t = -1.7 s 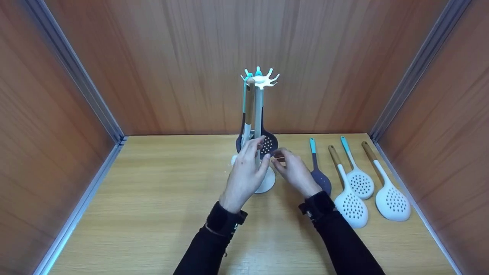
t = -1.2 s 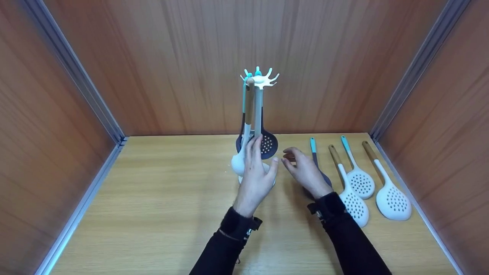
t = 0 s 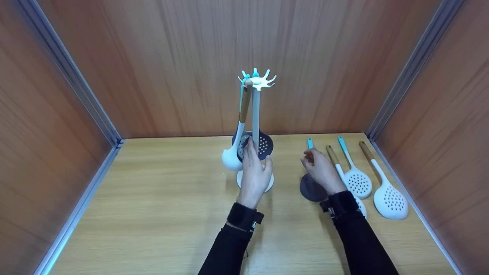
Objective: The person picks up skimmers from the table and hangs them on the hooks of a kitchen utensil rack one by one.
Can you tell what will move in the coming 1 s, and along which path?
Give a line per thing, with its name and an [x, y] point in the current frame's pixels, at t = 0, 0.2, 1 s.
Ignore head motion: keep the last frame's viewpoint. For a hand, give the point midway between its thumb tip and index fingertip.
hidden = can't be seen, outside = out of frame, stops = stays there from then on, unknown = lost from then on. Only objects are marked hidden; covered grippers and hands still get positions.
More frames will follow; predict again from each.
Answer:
right hand: [301, 155] [305, 157] [306, 168]

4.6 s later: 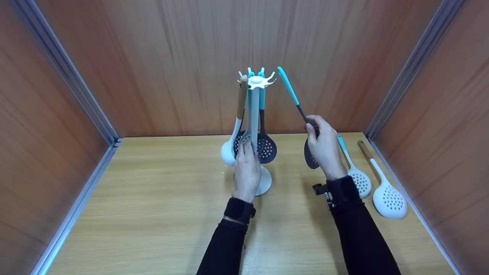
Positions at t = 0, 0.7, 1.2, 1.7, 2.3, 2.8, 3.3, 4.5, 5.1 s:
dark skimmer with turquoise handle: [304, 117] [305, 114] [306, 114] [306, 115] [304, 118] [297, 120] [291, 122] [282, 123] [279, 124]
right hand: [303, 122] [304, 118] [304, 118] [304, 118] [302, 120] [296, 123] [290, 126] [281, 132] [278, 133]

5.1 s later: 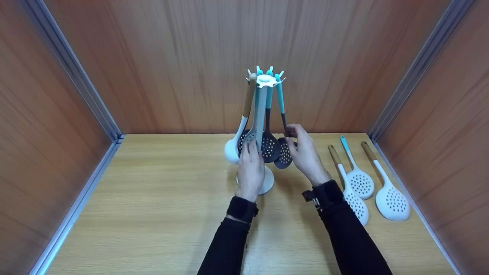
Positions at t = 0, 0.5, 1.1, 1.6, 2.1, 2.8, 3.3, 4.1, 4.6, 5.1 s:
right hand: [283, 133] [283, 134] [291, 135] [301, 139] [315, 143] [329, 154] [335, 162] [336, 168] [335, 176] [333, 178]

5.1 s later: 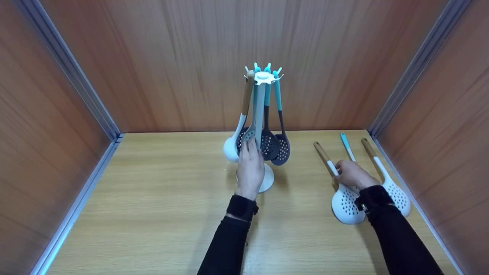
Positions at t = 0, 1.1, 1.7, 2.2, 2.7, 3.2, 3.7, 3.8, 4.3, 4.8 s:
white skimmer with wooden handle: [340, 180] [337, 168] [333, 158] [331, 151] [328, 146] [325, 142] [324, 137] [323, 135] [322, 132] [318, 129]
right hand: [332, 175] [328, 162] [327, 155] [324, 149] [323, 146] [320, 142] [319, 138] [319, 138] [317, 134] [315, 132]

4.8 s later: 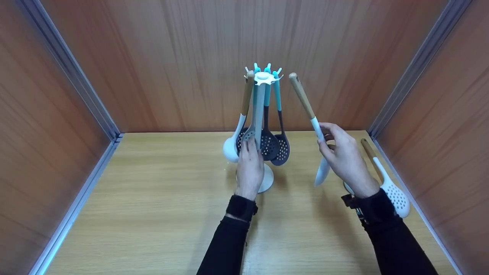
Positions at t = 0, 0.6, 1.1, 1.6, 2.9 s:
white skimmer with wooden handle: [318, 130] [315, 127] [312, 126] [307, 126] [300, 128]
right hand: [314, 133] [312, 130] [309, 129] [304, 128] [297, 132]

